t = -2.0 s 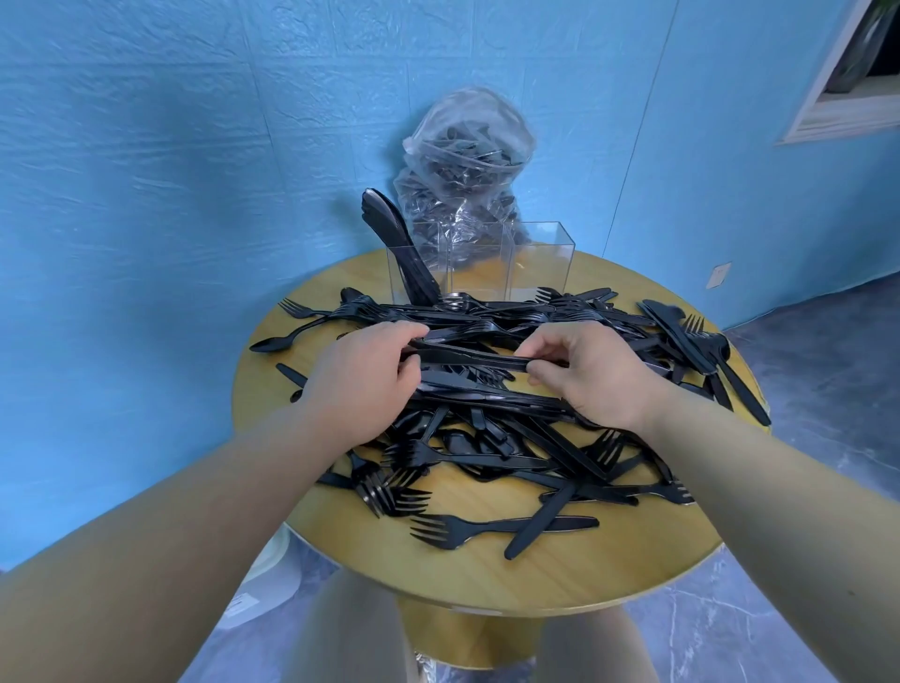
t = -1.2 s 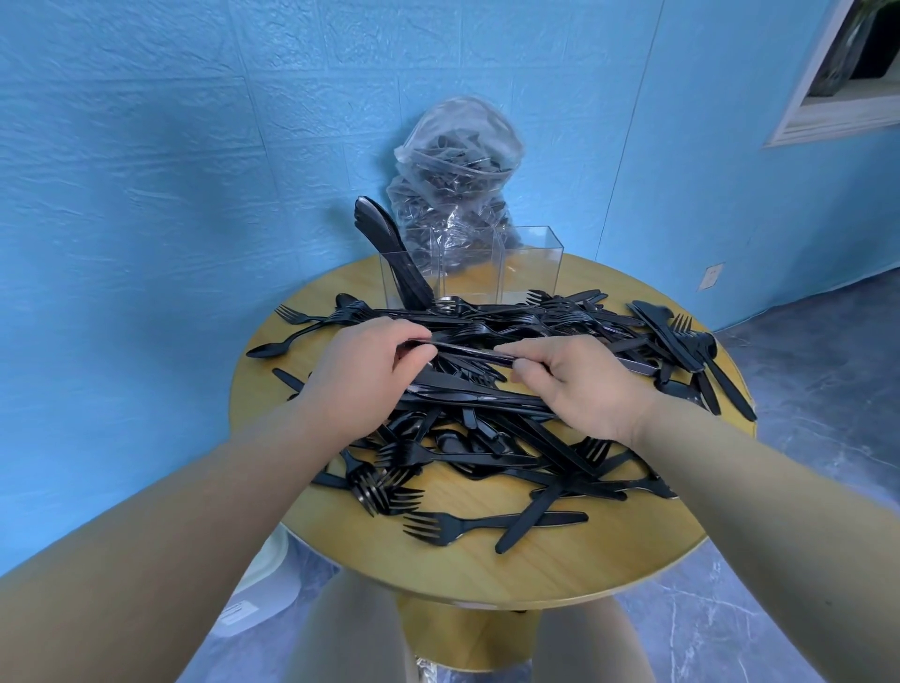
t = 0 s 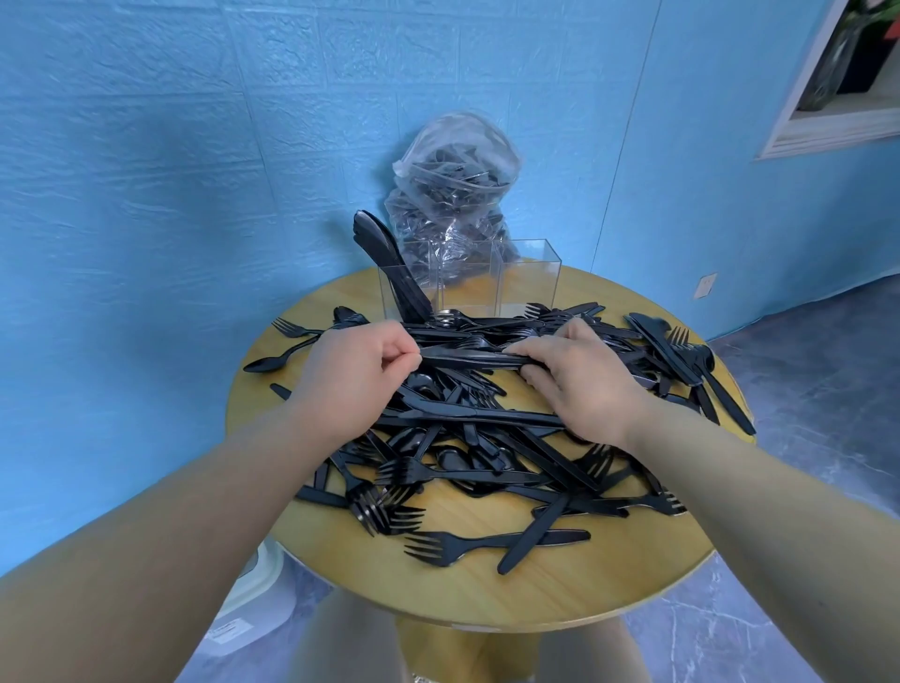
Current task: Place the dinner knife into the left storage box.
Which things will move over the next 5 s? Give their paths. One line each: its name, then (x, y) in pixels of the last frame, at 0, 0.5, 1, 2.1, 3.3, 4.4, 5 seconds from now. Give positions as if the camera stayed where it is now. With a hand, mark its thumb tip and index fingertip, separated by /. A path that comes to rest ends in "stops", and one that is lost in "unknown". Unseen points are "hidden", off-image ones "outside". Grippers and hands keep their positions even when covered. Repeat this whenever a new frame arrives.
bunch of black plastic knives: (471, 359) (456, 324) (418, 232) (378, 214) (391, 267) stops
bunch of black plastic knives: (478, 414) (478, 414) (478, 414) (478, 414) (478, 414) (463, 404) (467, 386)
left hand: (414, 353)/(418, 360) (418, 319)/(418, 293) (355, 202)/(386, 190) (319, 160)/(345, 163) (379, 252)/(392, 222) (416, 401)/(424, 370) (420, 375)/(429, 372)
right hand: (521, 361)/(494, 341) (506, 335)/(482, 306) (464, 285)/(458, 229) (435, 284)/(422, 250) (437, 291)/(422, 250) (503, 423)/(504, 418) (509, 386)/(482, 374)

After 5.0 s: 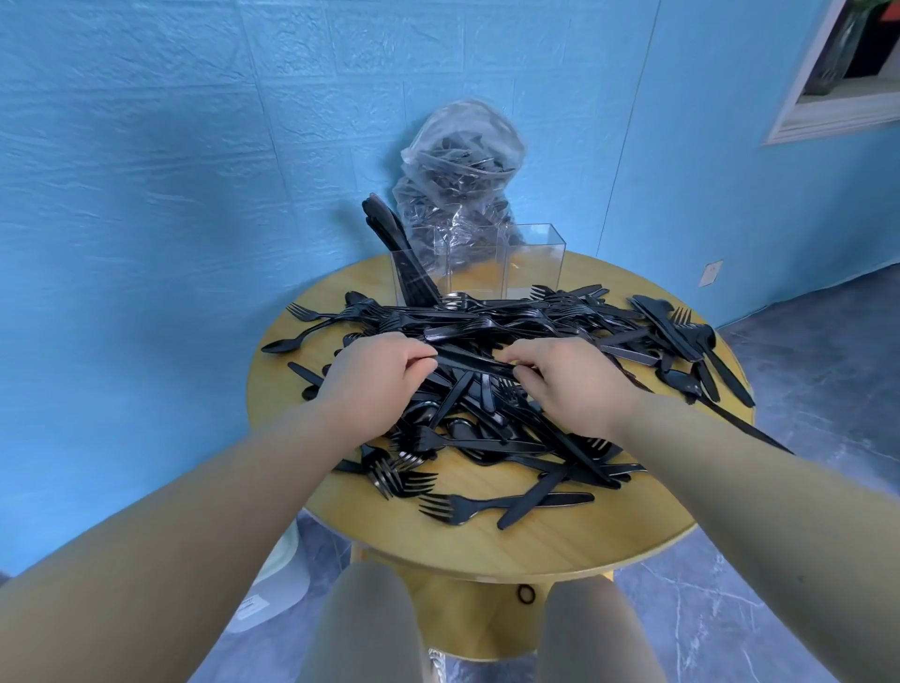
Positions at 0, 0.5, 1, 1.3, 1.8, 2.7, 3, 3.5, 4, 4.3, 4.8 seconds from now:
bunch of black plastic knives: (475, 362) (518, 325) (502, 349) (506, 341) (517, 330) (478, 323) (479, 325) (459, 306) (389, 210) (375, 175) (406, 246)
left hand: (431, 351)/(439, 349) (475, 388)/(497, 370) (448, 366)/(470, 349) (457, 379)/(468, 351) (463, 326)/(462, 282) (429, 309)/(433, 295) (441, 313)/(443, 293) (417, 291)/(444, 278) (326, 182)/(350, 162) (320, 143)/(344, 126) (380, 206)/(392, 191)
right hand: (516, 361)/(490, 351) (551, 337)/(538, 323) (481, 384)/(504, 351) (511, 373)/(509, 350) (547, 358)/(538, 339) (508, 342)/(496, 322) (502, 341)/(490, 315) (511, 327)/(491, 291) (487, 277)/(470, 242) (456, 258)/(434, 221) (447, 260)/(429, 245)

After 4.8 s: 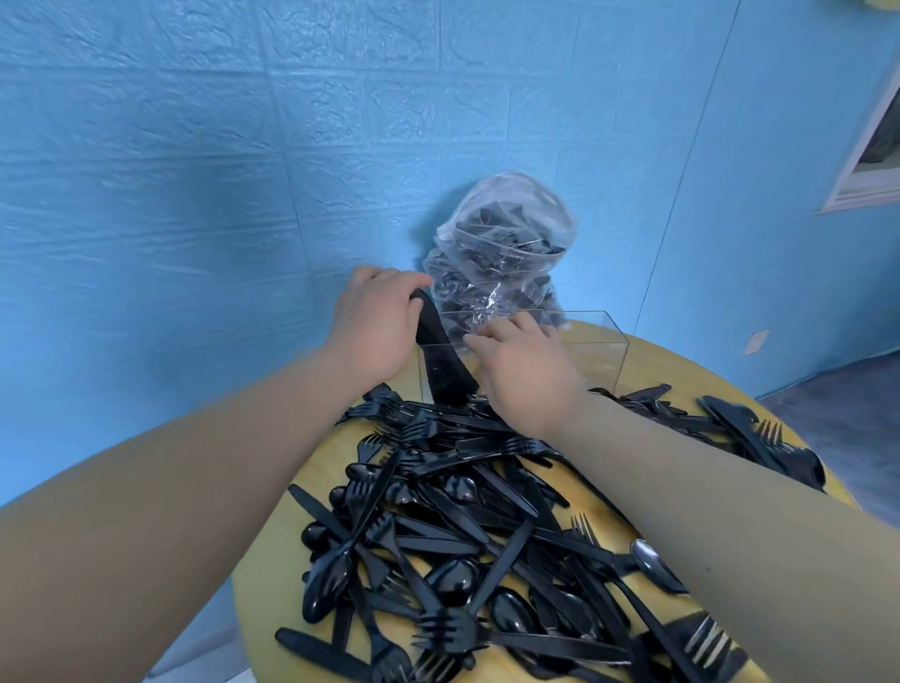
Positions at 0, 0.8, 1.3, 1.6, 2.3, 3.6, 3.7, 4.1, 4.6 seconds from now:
bunch of black plastic knives: hidden hidden hidden hidden (560, 505) (581, 527) (581, 525) (593, 502) (559, 484)
left hand: (412, 293)/(426, 274) (431, 351)/(420, 309) (450, 410)/(429, 347) (460, 520)/(452, 457) (489, 577)/(486, 513) (551, 545)/(556, 508) (553, 538)/(559, 505) (541, 504)/(548, 466) (479, 466)/(497, 446)
right hand: (488, 359)/(466, 337) (489, 364)/(465, 334) (505, 401)/(478, 365) (550, 474)/(524, 452) (606, 519)/(610, 509) (607, 546)/(638, 560) (612, 542)/(631, 553) (630, 522)/(638, 534) (615, 513)/(621, 514)

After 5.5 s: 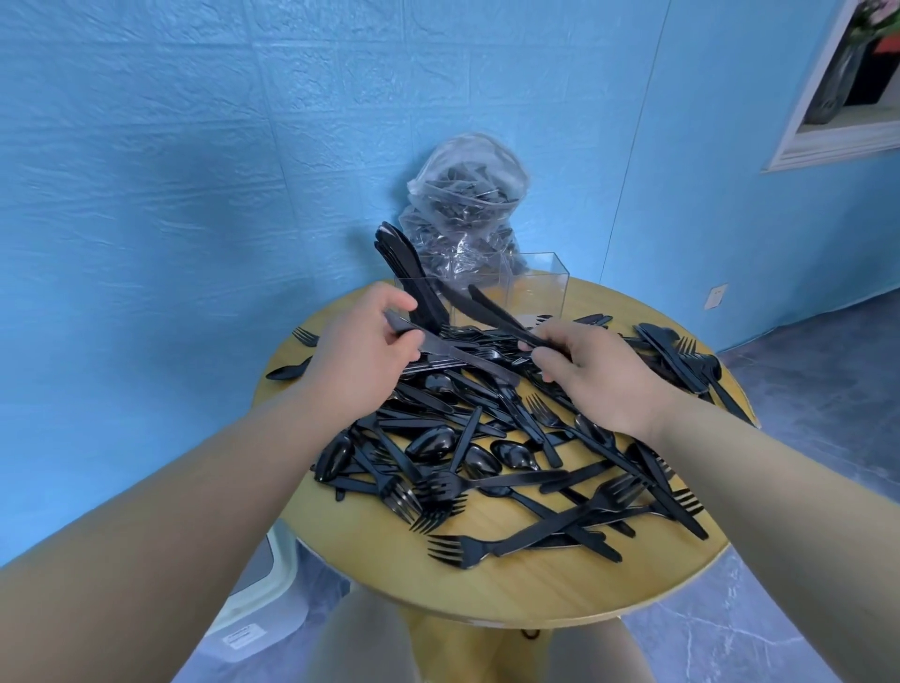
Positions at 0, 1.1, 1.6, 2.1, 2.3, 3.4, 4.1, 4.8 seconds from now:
bunch of black plastic knives: (485, 327) (456, 332) (451, 332) (453, 330) (453, 327) (407, 256) (420, 278) hidden
left hand: (420, 327)/(419, 304) (422, 317)/(441, 316) (414, 316)/(442, 320) (424, 296)/(433, 302) (418, 304)/(429, 297) (385, 212)/(384, 205) (406, 250)/(409, 220) (372, 384)/(375, 363)
right hand: (531, 347)/(527, 364) (495, 339)/(512, 358) (485, 342)/(497, 356) (468, 335)/(466, 320) (482, 341)/(458, 322) (460, 289)/(447, 278) (463, 292)/(446, 268) (478, 356)/(468, 351)

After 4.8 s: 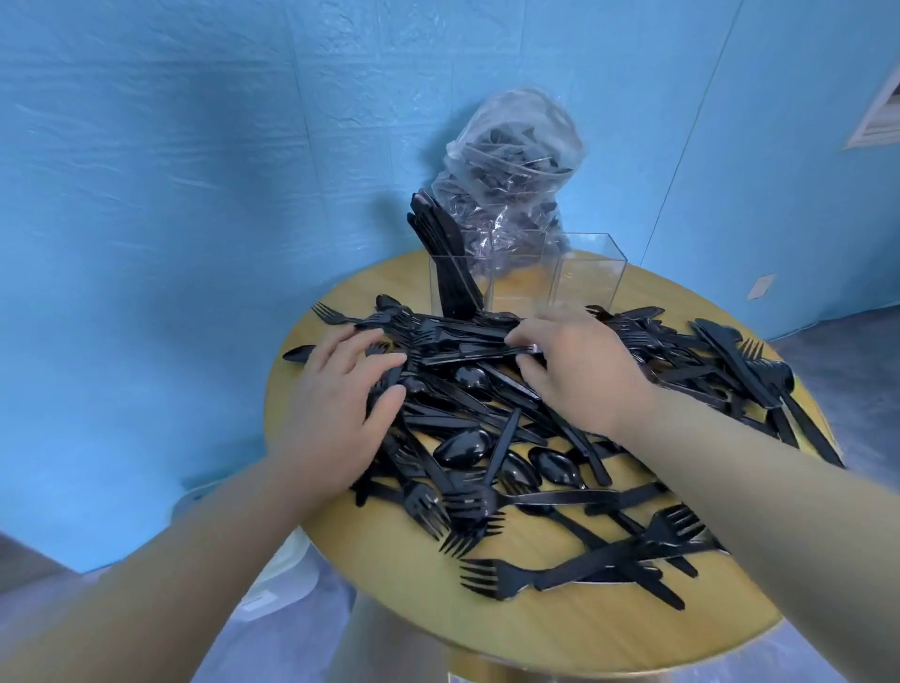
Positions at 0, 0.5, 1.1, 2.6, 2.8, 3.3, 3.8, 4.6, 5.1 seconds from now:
left hand: (401, 379)/(404, 353) (414, 420)/(405, 384) (420, 423)/(374, 387) (414, 417)/(381, 379) (413, 417)/(374, 371) (359, 399)/(372, 366) (330, 425)/(348, 389) (320, 415)/(327, 395) (306, 388)/(315, 376)
right hand: (521, 352)/(508, 344) (471, 420)/(476, 397) (447, 404)/(450, 389) (473, 396)/(477, 375) (469, 383)/(474, 380) (467, 364)/(482, 372) (410, 432)/(438, 421) (447, 389)/(454, 383) (386, 420)/(413, 382)

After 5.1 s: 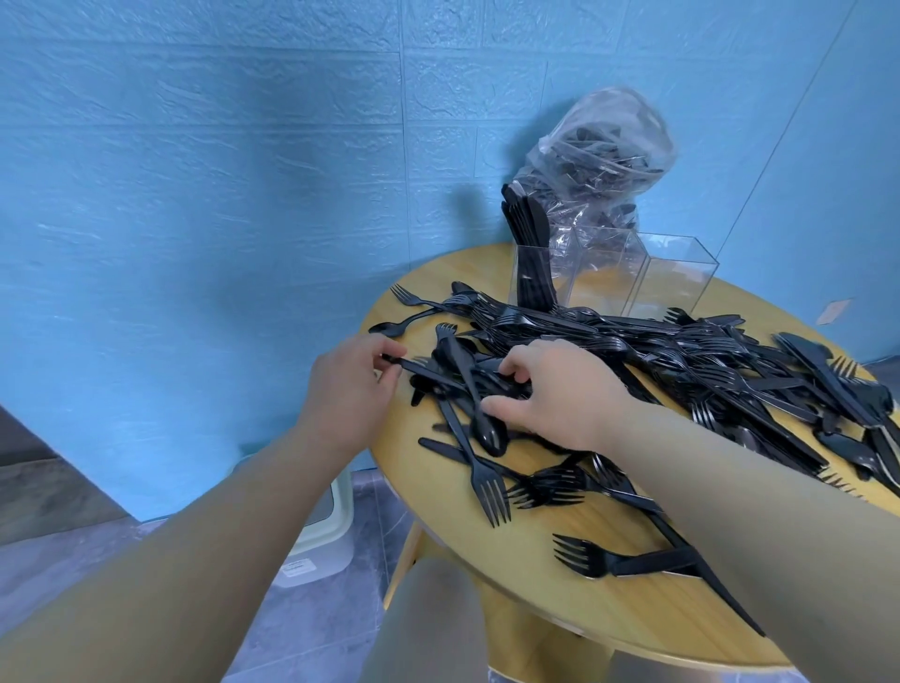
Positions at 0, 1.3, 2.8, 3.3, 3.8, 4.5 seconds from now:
bunch of black plastic knives: hidden hidden (660, 386) (662, 366) (628, 351) (568, 341)
left hand: (396, 359)/(404, 349) (518, 374)/(521, 366) (577, 352)/(588, 316) (577, 351)/(583, 358) (574, 324)/(595, 309) (529, 371)/(533, 346)
right hand: (475, 396)/(495, 365) (639, 364)/(624, 364) (695, 397)/(694, 392) (706, 381)/(721, 411) (662, 371)/(649, 372) (580, 373)/(599, 378)

